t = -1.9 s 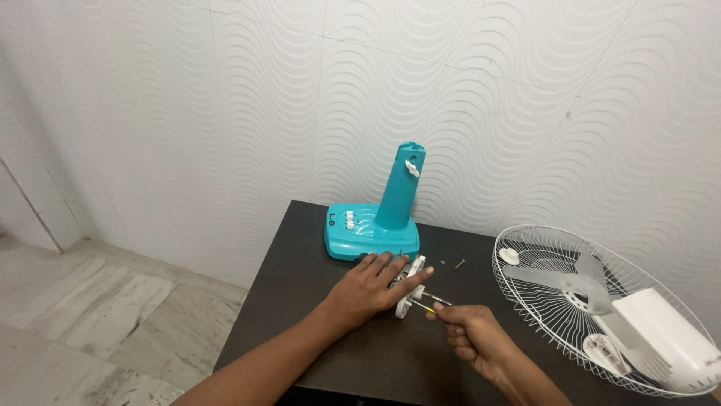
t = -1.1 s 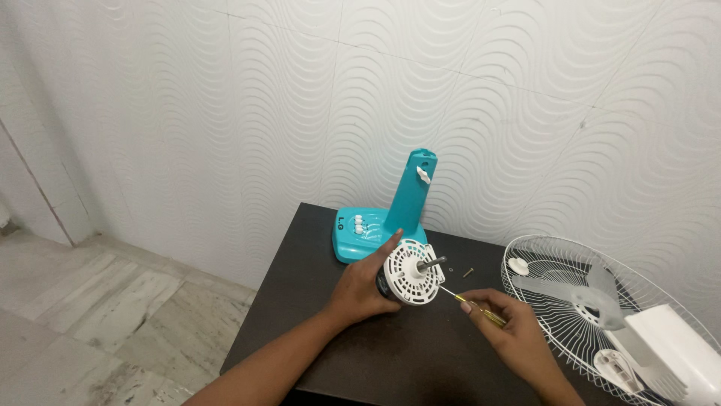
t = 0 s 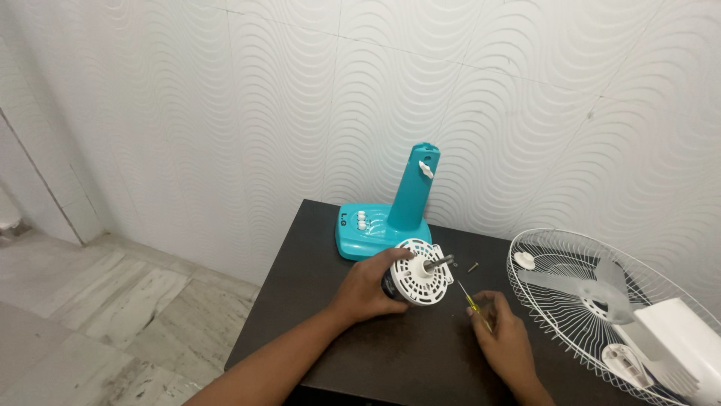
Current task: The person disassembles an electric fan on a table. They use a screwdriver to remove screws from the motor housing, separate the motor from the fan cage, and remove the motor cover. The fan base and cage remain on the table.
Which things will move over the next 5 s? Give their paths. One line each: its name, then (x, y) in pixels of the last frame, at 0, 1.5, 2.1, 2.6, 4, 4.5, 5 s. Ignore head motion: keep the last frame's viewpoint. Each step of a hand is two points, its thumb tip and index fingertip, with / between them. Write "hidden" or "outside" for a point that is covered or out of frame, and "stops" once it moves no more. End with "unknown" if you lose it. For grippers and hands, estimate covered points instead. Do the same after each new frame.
fan motor with white front plate: (416, 274) (418, 298) (418, 298) (418, 294) (412, 288) stops
yellow screwdriver: (473, 307) (463, 303) (450, 295) (457, 293) (452, 288) (448, 286) (446, 283)
left hand: (407, 308)/(409, 256) (403, 312)/(426, 281) (405, 315)/(425, 282) (401, 310)/(424, 275) (397, 303)/(423, 267) (394, 306)/(425, 258) (396, 302)/(427, 255)
right hand: (471, 312)/(477, 301) (457, 311)/(466, 298) (456, 296)/(468, 307) (452, 298)/(454, 288) (445, 295)/(454, 281) (443, 286)/(447, 286) (446, 285)/(446, 281)

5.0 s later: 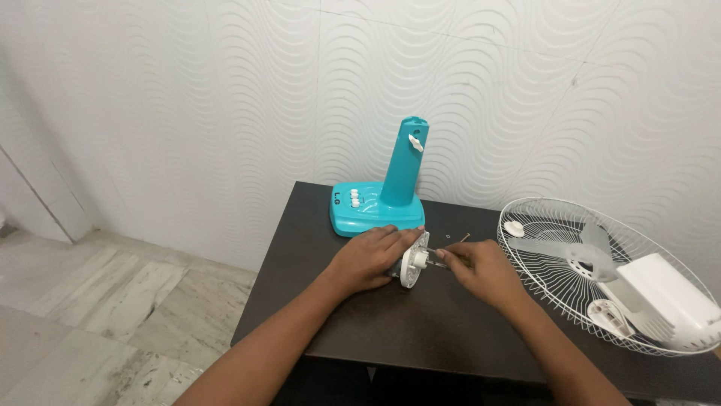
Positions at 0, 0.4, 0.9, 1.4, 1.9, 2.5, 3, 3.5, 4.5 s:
fan motor with white front plate: (410, 259) (408, 262) (409, 265) (405, 243) (399, 247) (403, 263) (400, 258) (394, 254) (406, 257)
yellow screwdriver: (442, 253) (450, 249) (436, 252) (462, 268) (465, 274) (469, 276) (471, 277) (470, 276) (477, 270)
left hand: (394, 274)/(421, 226) (388, 279)/(421, 228) (392, 277)/(423, 231) (398, 274)/(394, 200) (403, 265)/(380, 202) (406, 265)/(392, 228) (403, 256)/(390, 229) (401, 253)/(375, 239) (365, 220)/(359, 207)
right hand: (441, 255)/(442, 252) (441, 263)/(445, 251) (440, 256)/(451, 275) (454, 283)/(459, 275) (448, 292)/(456, 281) (451, 288)/(457, 279) (450, 288)/(457, 279) (451, 289)/(457, 282) (594, 260)/(629, 268)

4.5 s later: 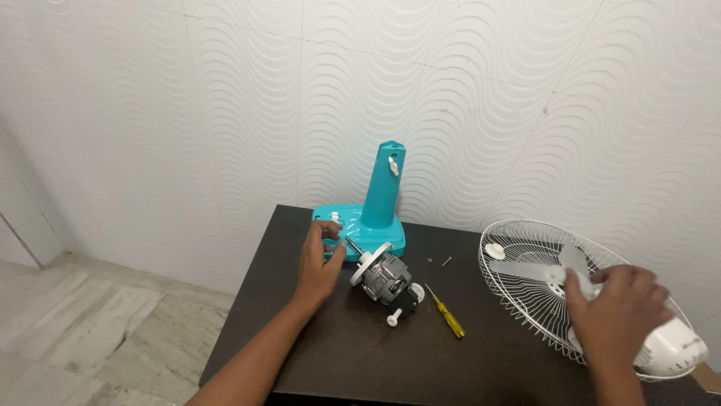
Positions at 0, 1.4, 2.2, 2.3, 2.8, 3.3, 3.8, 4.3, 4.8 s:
white plastic motor cover: (667, 342) (465, 283) (564, 260) (563, 265) (556, 277) (543, 287) (550, 288) stops
left hand: (344, 242)/(338, 228) (379, 312)/(384, 245) (378, 295)/(378, 241) (378, 295)/(379, 240) (385, 288)/(375, 239) (387, 284)/(370, 244) (383, 278)/(370, 246) (387, 279)/(372, 246) (389, 291)/(372, 245)
right hand: (569, 278)/(603, 285) (468, 321)/(488, 248) (548, 285)/(600, 254) (548, 292)/(600, 261) (541, 302)/(594, 263) (534, 318)/(566, 263) (397, 338)/(401, 314) (397, 333)/(429, 341) (406, 325)/(414, 316)

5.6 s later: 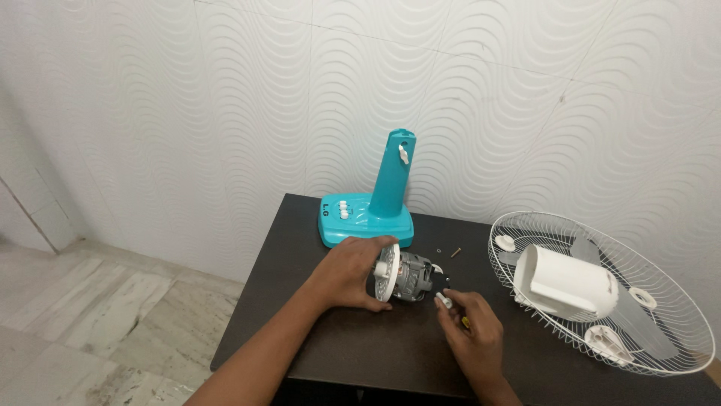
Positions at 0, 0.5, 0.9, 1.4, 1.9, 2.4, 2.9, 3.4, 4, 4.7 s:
white plastic motor cover: (566, 284) (566, 284) (566, 284) (566, 284) (566, 284) (566, 284) (566, 284) (566, 284) (566, 284) (548, 279)
left hand: (387, 308)/(394, 237) (396, 303)/(387, 235) (391, 280)/(389, 239) (387, 288)/(390, 237) (393, 284)/(369, 214) (391, 269)/(363, 218) (396, 273)/(361, 217) (396, 278)/(373, 246) (387, 261)/(369, 252) (377, 246)/(372, 248)
right hand: (438, 305)/(446, 293) (421, 316)/(454, 269) (428, 305)/(459, 262) (440, 303)/(462, 268) (453, 294)/(468, 267) (440, 299)/(451, 267) (436, 294)/(444, 267) (436, 294)/(445, 271) (487, 279)/(492, 262) (548, 315)/(553, 246)

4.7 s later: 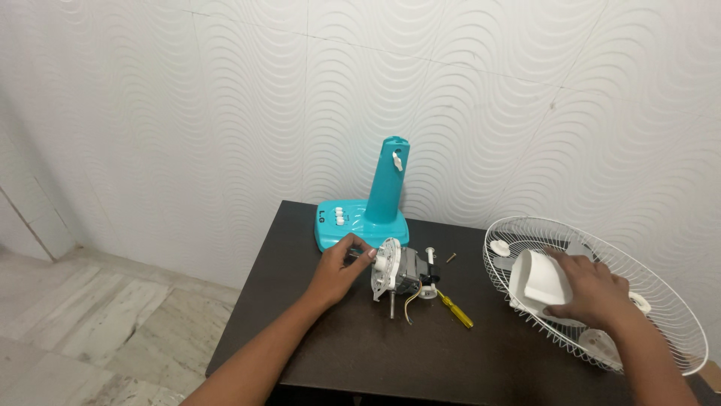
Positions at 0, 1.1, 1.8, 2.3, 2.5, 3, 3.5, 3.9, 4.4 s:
white plastic motor cover: (543, 284) (435, 264) (446, 244) (485, 245) (468, 248) (490, 292) (491, 288) (485, 289) (484, 290)
left hand: (373, 252)/(368, 254) (443, 299)/(407, 225) (427, 284)/(422, 212) (435, 307)/(436, 217) (431, 296)/(420, 202) (389, 253)/(370, 213) (373, 246)/(375, 252) (372, 249)/(374, 257) (362, 238)/(368, 250)
right hand: (544, 319)/(548, 252) (470, 264)/(452, 243) (495, 277)/(444, 257) (516, 285)/(516, 243) (494, 284)/(512, 235) (505, 308)/(550, 284) (514, 298)/(543, 282) (510, 298)/(536, 282) (509, 298)/(537, 284)

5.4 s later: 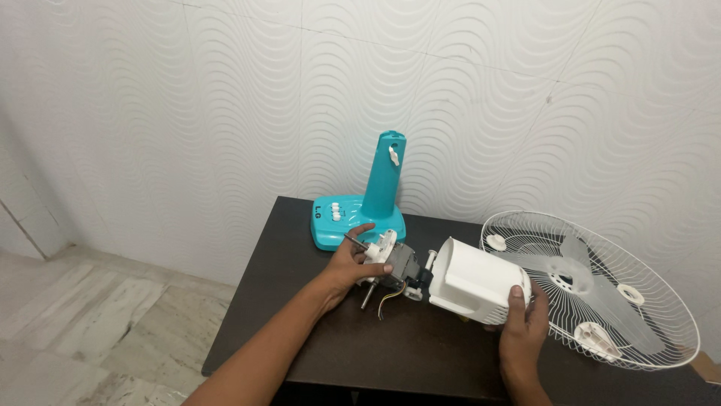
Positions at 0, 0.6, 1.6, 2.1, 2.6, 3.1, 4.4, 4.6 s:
fan motor with white front plate: (397, 265) (400, 265) (394, 255) (391, 255) (375, 249) (378, 250) (412, 279) (422, 283)
white plastic motor cover: (479, 282) (479, 281) (475, 281) (456, 268) (426, 257) (421, 260) (441, 250) (439, 247)
left hand: (389, 272)/(372, 227) (393, 289)/(383, 233) (382, 271)/(378, 222) (382, 274)/(380, 223) (384, 273)/(375, 221) (386, 270)/(378, 225) (430, 314)/(402, 242) (433, 321)/(415, 251)
right hand: (516, 288)/(525, 281) (518, 289)/(526, 281) (514, 289)/(517, 274) (494, 270)/(498, 256) (459, 261)/(459, 253) (453, 269)/(452, 255) (414, 303)/(476, 251) (418, 299)/(471, 248)

